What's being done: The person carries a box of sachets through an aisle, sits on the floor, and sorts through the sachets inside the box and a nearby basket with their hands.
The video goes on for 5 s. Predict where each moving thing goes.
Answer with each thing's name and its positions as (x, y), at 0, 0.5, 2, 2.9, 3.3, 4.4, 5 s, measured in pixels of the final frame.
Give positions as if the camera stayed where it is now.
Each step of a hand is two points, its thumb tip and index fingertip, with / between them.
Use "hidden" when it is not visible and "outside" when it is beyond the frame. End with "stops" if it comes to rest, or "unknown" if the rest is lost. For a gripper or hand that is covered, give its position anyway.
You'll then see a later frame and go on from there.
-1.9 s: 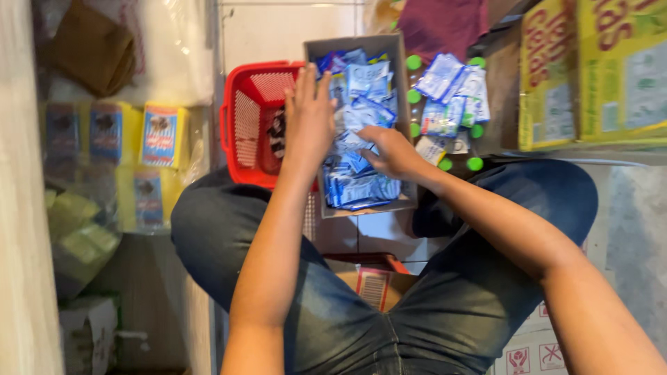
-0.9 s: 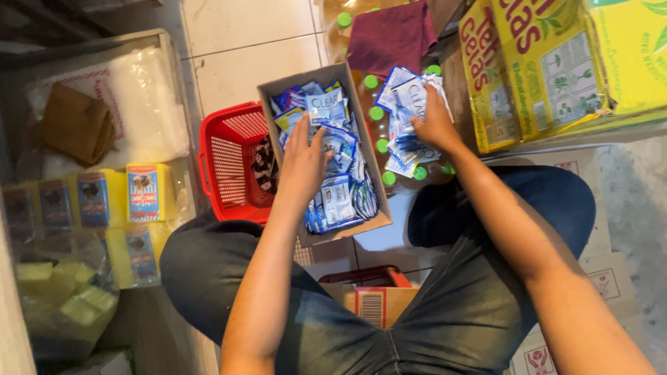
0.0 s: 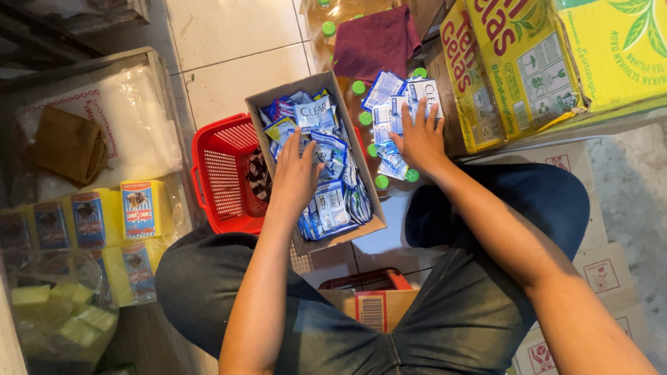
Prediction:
left hand: (323, 166)/(313, 141) (319, 167)/(308, 143) (323, 171)/(312, 147) (322, 171)/(312, 146) (322, 172)/(312, 147) (315, 169)/(300, 131) (306, 180)/(281, 148)
right hand: (390, 136)/(405, 104) (380, 141)/(376, 118) (376, 146)/(367, 125) (376, 143)/(371, 121) (372, 149)/(374, 118) (375, 137)/(366, 103) (340, 144)/(326, 113)

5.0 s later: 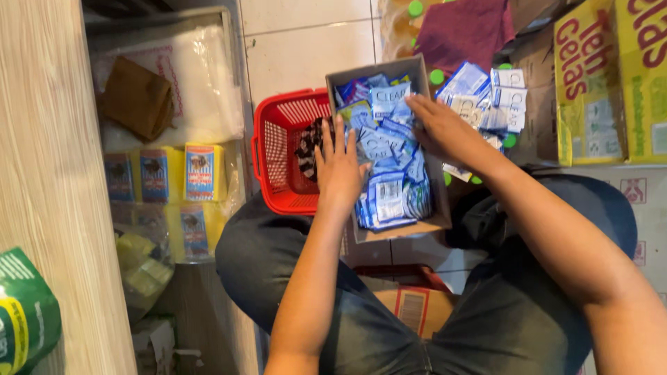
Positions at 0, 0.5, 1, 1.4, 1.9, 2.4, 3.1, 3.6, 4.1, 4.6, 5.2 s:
stack of pink and blue sachets: hidden hidden hidden hidden (380, 162) (400, 148) (416, 109) (428, 108) (415, 113) (407, 105) (391, 108)
left hand: (371, 166)/(351, 130) (369, 159)/(346, 121) (358, 145)/(338, 105) (359, 139)/(335, 97) (344, 143)/(323, 105) (352, 107)/(360, 105) (350, 110)/(364, 98) (405, 117)/(405, 107) (404, 116)/(408, 109) (388, 115)/(390, 107) (372, 110)/(373, 107)
right hand: (416, 134)/(407, 100) (371, 134)/(363, 89) (391, 169)/(368, 171) (359, 123)/(366, 89) (399, 155)/(382, 145) (408, 157)/(395, 136) (440, 111)/(427, 97) (431, 106)/(429, 87) (428, 107)/(430, 87) (448, 93)/(443, 79) (442, 103)/(453, 79)

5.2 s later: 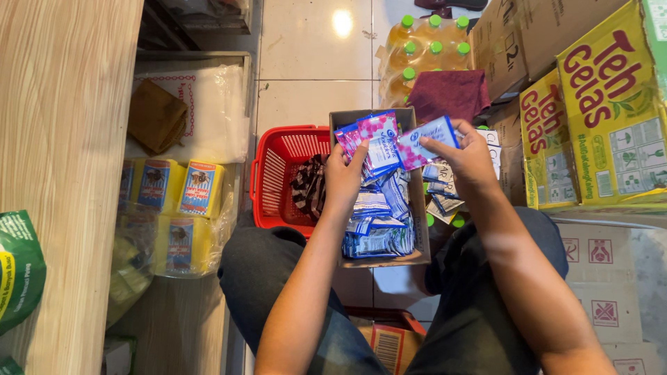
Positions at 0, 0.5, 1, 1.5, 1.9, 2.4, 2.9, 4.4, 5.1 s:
stack of pink and blue sachets: (381, 144) (390, 144) (388, 143) (388, 144) (370, 161) (384, 182) (322, 145) (365, 168) (368, 155)
left hand: (364, 143)/(366, 142) (373, 145)/(372, 144) (375, 146)/(368, 143) (372, 150)/(381, 152) (382, 144)/(386, 135) (393, 179)/(401, 169) (334, 140)/(336, 122) (366, 161)/(377, 153) (363, 143)/(373, 138)
right hand: (426, 143)/(436, 126) (423, 136)/(423, 132) (427, 136)/(423, 138) (399, 145)/(397, 142) (370, 194)/(386, 137) (386, 226)/(391, 132) (395, 176)/(420, 103) (408, 159)/(407, 134) (422, 137)/(417, 126)

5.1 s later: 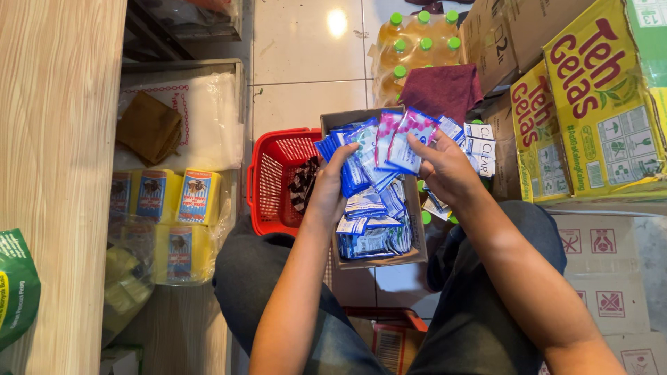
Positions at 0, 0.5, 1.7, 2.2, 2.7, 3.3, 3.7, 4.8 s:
stack of pink and blue sachets: (360, 156) (366, 157) (395, 188) (317, 148) (286, 149) (303, 149) (343, 161) (299, 145)
left hand: (353, 145)/(363, 139) (364, 143)/(367, 132) (412, 178)/(419, 172) (325, 147)/(342, 127) (293, 135)/(307, 130) (308, 134)/(321, 126) (354, 154)/(361, 149) (287, 137)/(305, 120)
right hand: (413, 136)/(407, 124) (402, 151)/(397, 136) (407, 230)/(392, 130) (393, 144)/(392, 128) (351, 151)/(365, 132) (407, 153)/(401, 141) (398, 148)/(394, 138) (391, 133)/(387, 128)

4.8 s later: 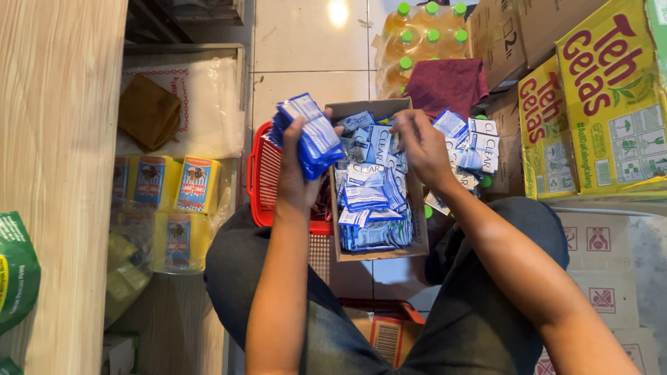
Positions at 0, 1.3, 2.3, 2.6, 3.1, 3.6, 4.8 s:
stack of pink and blue sachets: (307, 133) (312, 132) (388, 163) (392, 166) (372, 150) (379, 153) (414, 133)
left hand: (296, 125)/(314, 109) (303, 117)/(330, 106) (406, 165)/(408, 149) (405, 171)/(409, 153) (389, 143)/(388, 135) (377, 138)/(369, 136) (356, 136)/(362, 118)
right hand: (400, 125)/(395, 120) (380, 123)/(376, 121) (396, 209)/(408, 108) (400, 206)/(413, 106) (393, 203)/(406, 112) (378, 191)/(387, 133) (411, 138)/(416, 121)

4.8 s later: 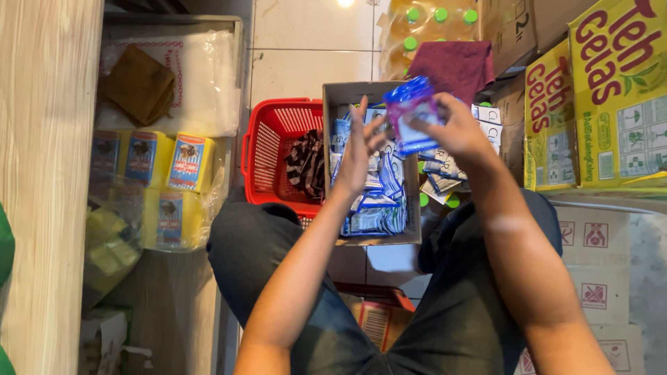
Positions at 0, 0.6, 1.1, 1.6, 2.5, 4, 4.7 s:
stack of pink and blue sachets: (413, 117) (450, 98) (437, 98) (443, 98) (448, 96) (351, 132) (356, 130)
left hand: (351, 117)/(360, 99) (386, 131)/(357, 128) (387, 166)/(374, 135) (374, 143)/(364, 134) (376, 156)/(367, 136) (372, 199)/(386, 188) (374, 198)/(379, 190)
right hand: (409, 122)/(417, 104) (446, 94)/(440, 88) (434, 98)/(431, 88) (437, 98)/(434, 88) (442, 97)/(438, 85) (365, 146)/(355, 119) (355, 139)/(383, 121)

